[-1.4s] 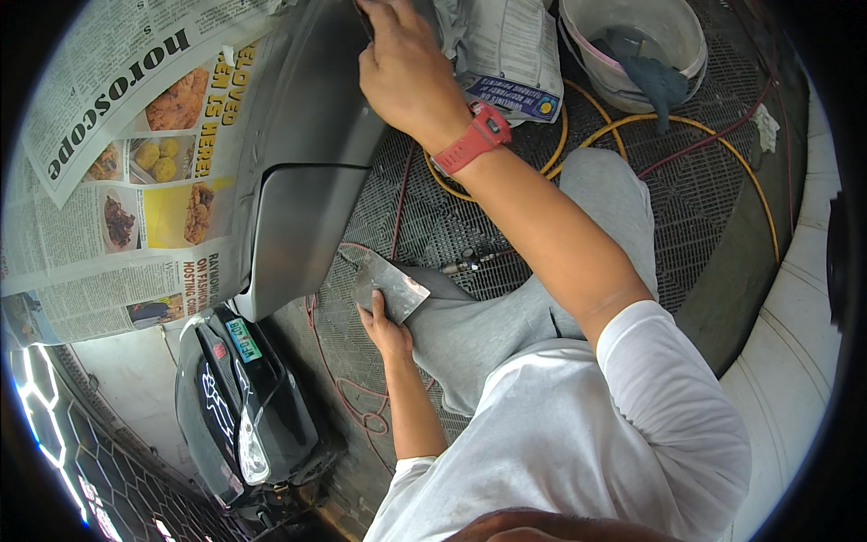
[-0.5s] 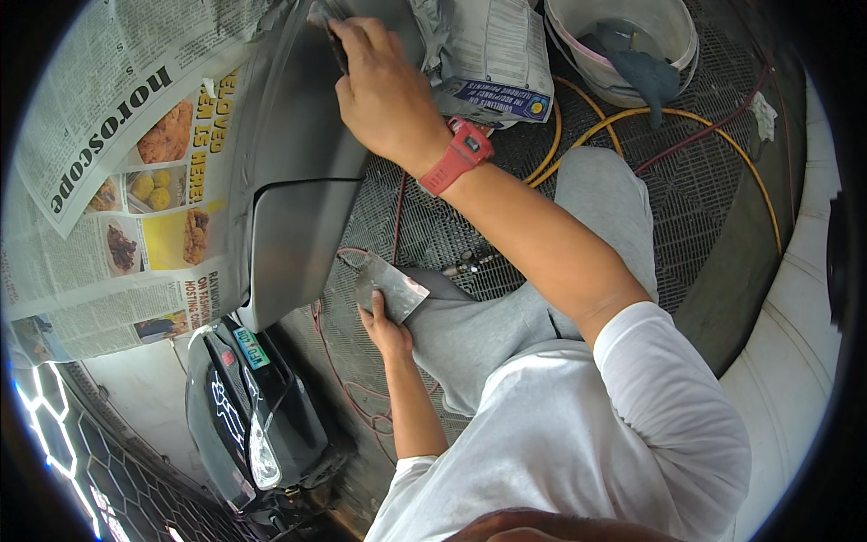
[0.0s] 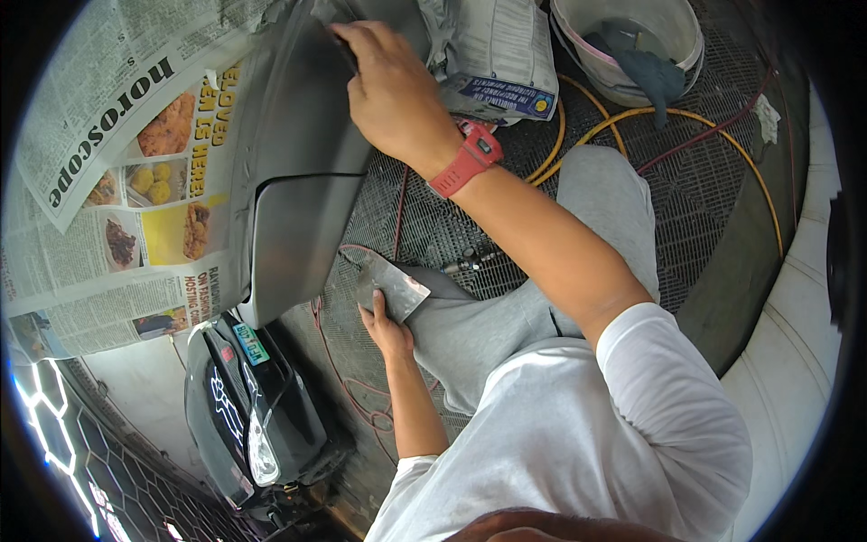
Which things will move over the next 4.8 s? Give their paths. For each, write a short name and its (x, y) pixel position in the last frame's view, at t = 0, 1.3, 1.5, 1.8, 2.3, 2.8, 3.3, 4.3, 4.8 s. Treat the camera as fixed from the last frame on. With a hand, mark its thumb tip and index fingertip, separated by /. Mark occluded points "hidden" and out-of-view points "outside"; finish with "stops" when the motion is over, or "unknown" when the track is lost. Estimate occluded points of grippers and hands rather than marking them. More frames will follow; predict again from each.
metal putty spreader: (390, 287) (391, 288) (390, 288) (392, 287) (388, 284) (356, 235) (376, 289) (398, 291) (399, 292)
metal putty spreader: (345, 51) (351, 35) (345, 32) (342, 49) (344, 57) (451, 181) (401, 86) (365, 42) (335, 66)
left hand: (375, 292)/(369, 282) (376, 293)/(370, 283) (376, 293)/(369, 282) (376, 293)/(369, 281) (372, 289)/(366, 277) (350, 245)/(318, 231) (359, 296)/(345, 284) (383, 294)/(374, 283) (383, 297)/(375, 286)
right hand: (355, 75)/(345, 29) (352, 70)/(355, 22) (347, 63)/(353, 14) (348, 73)/(347, 25) (365, 95)/(347, 47) (471, 225)/(425, 225) (412, 105)/(395, 69) (365, 65)/(366, 29) (349, 92)/(341, 52)

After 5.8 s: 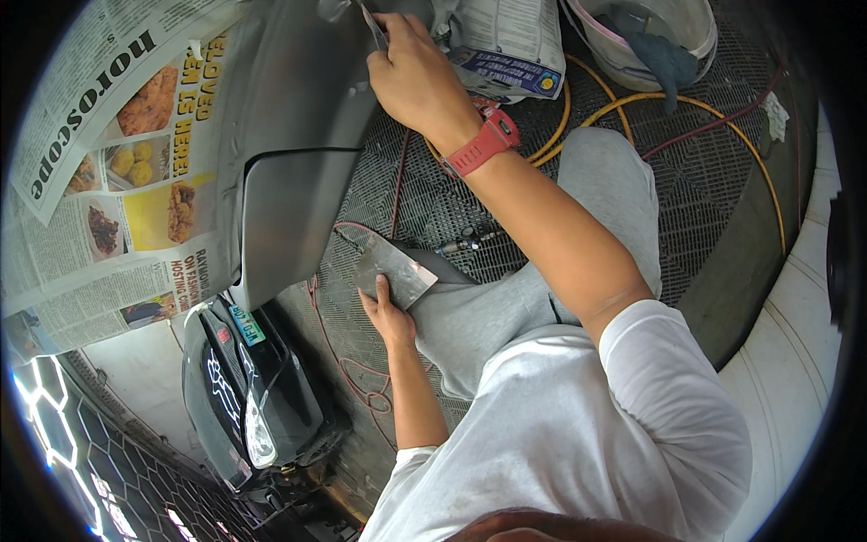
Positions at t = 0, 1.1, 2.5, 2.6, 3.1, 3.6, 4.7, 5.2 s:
metal putty spreader: (396, 274) (396, 272) (360, 207) (354, 212) (392, 278) stops
metal putty spreader: (374, 28) (354, 70) (472, 169) (469, 183) (402, 114) (378, 86) (382, 100) (356, 63)
left hand: (379, 277)/(372, 266) (380, 276)/(371, 265) (348, 217)/(314, 202) (336, 226)/(306, 213) (377, 280)/(369, 268) stops
right hand: (377, 53)/(384, 22) (349, 44)/(344, 48) (478, 215)/(435, 203) (475, 225)/(433, 217) (410, 94)/(411, 114) (367, 71)/(372, 80) (382, 83)/(375, 94) (345, 54)/(347, 73)

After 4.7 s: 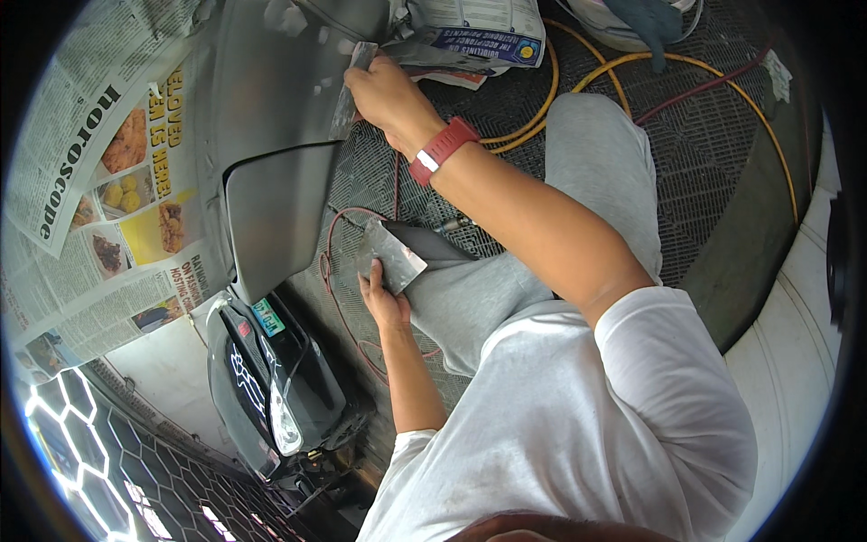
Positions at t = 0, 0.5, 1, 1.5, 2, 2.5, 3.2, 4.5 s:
metal putty spreader: (390, 257) (390, 256) (371, 246) (349, 214) (369, 255) (393, 258) stops
metal putty spreader: (352, 89) (319, 59) (412, 144) (447, 160) (429, 109) (358, 92) (363, 95) (327, 86)
left hand: (375, 261)/(370, 250) (375, 262)/(371, 251) (356, 249)/(351, 236) (333, 220)/(313, 208) (354, 261)/(344, 248) (376, 261)/(373, 250) (376, 260)/(372, 249) (380, 254)/(374, 244)
right hand: (349, 74)/(345, 85) (307, 53)/(313, 69) (427, 160)/(403, 120) (468, 194)/(414, 193) (427, 105)/(416, 96) (361, 72)/(356, 83) (358, 79)/(355, 74) (319, 70)/(321, 77)

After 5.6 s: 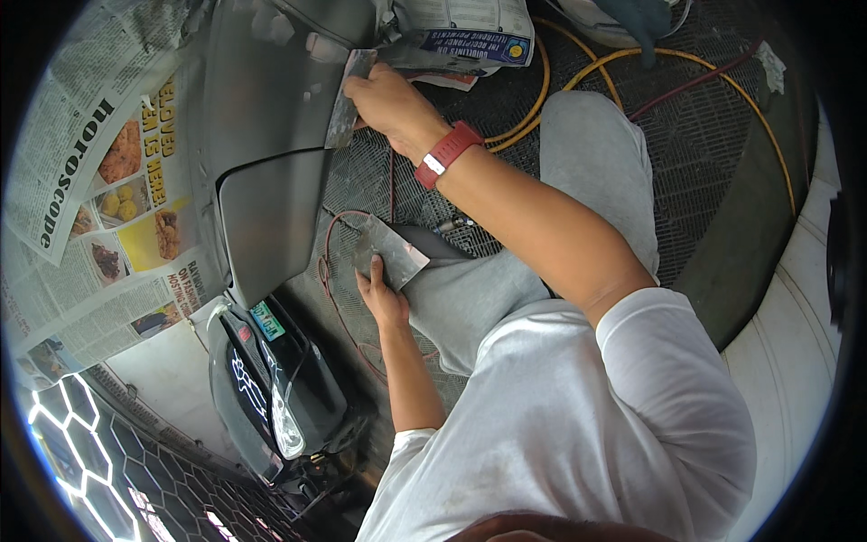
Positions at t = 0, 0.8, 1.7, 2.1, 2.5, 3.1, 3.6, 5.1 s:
metal putty spreader: (390, 255) (389, 256) (388, 254) (388, 254) (388, 255) (373, 234) (363, 247) (387, 244)
metal putty spreader: (348, 99) (296, 74) (332, 89) (297, 76) (259, 59) (422, 230) (382, 112) (424, 170)
left hand: (375, 257)/(369, 247) (374, 260)/(369, 250) (375, 257)/(368, 246) (374, 258)/(369, 250) (374, 259)/(367, 249) (357, 240)/(351, 225) (349, 254)/(346, 241) (369, 249)/(362, 237)
right hand: (341, 84)/(333, 87) (287, 60)/(290, 75) (327, 73)/(318, 80) (284, 58)/(284, 64) (241, 64)/(244, 59) (444, 227)/(400, 205) (385, 106)/(381, 102) (448, 185)/(415, 153)

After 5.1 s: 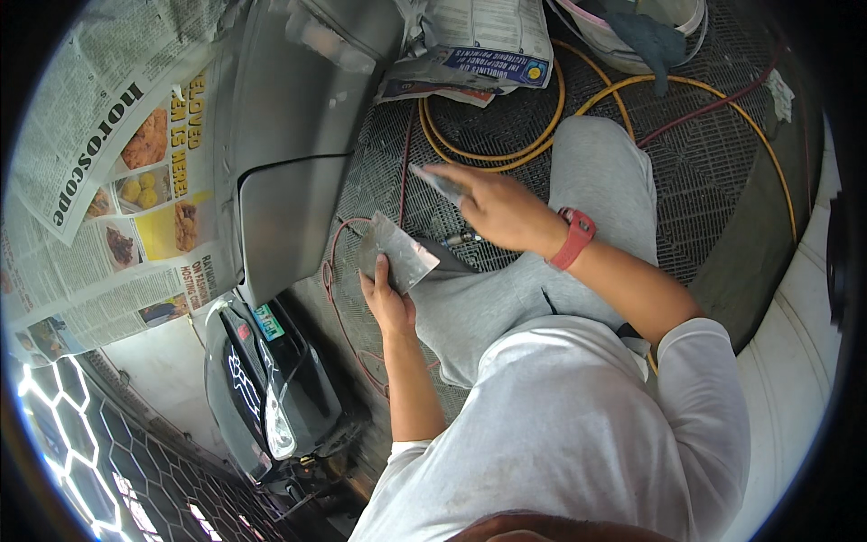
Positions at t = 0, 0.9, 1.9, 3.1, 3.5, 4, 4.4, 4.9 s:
metal putty spreader: (397, 253) (394, 266) (395, 264) (398, 235) (407, 241) (405, 254) (402, 257) (407, 251)
metal putty spreader: (440, 184) (376, 85) (440, 158) (447, 222) (489, 179) stops
left hand: (380, 257)/(373, 245) (379, 271)/(377, 260) (381, 267)/(379, 255) (379, 243)/(372, 226) (392, 246)/(387, 232) (391, 259)/(387, 248) (388, 261)/(385, 250) (393, 256)/(389, 244)
right hand: (463, 200)/(433, 167) (370, 66)/(387, 79) (436, 139)/(430, 131) (477, 249)/(438, 229) (493, 186)/(475, 157) (511, 153)/(482, 153) (526, 141)/(475, 161) (498, 189)/(484, 171)

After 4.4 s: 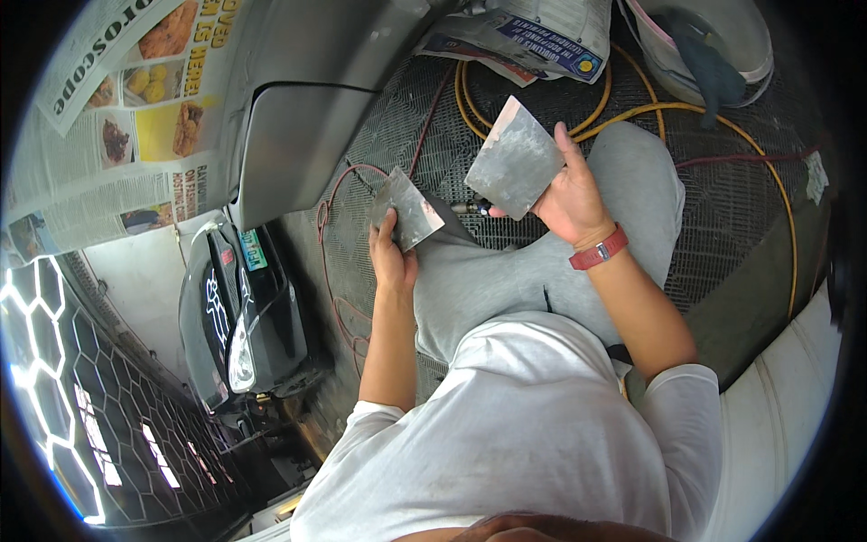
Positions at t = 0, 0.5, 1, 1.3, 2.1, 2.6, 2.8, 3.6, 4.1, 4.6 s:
metal putty spreader: (405, 210) (412, 205) (458, 235) (416, 184) (701, 121) (726, 145) (715, 200) hidden hidden hidden
metal putty spreader: (515, 159) (517, 159) (511, 168) (521, 198) (734, 34) hidden hidden hidden hidden hidden
left hand: (390, 211)/(389, 199) (396, 206)/(394, 193) (448, 226)/(448, 203) (408, 180)/(410, 152) (704, 105)/(688, 70) (728, 131)/(721, 128) (717, 173)/(708, 179) unknown
right hand: (566, 125)/(507, 130) (524, 165)/(513, 143) (521, 168)/(520, 137) (525, 194)/(527, 155) (769, 49)/(740, 25) unknown

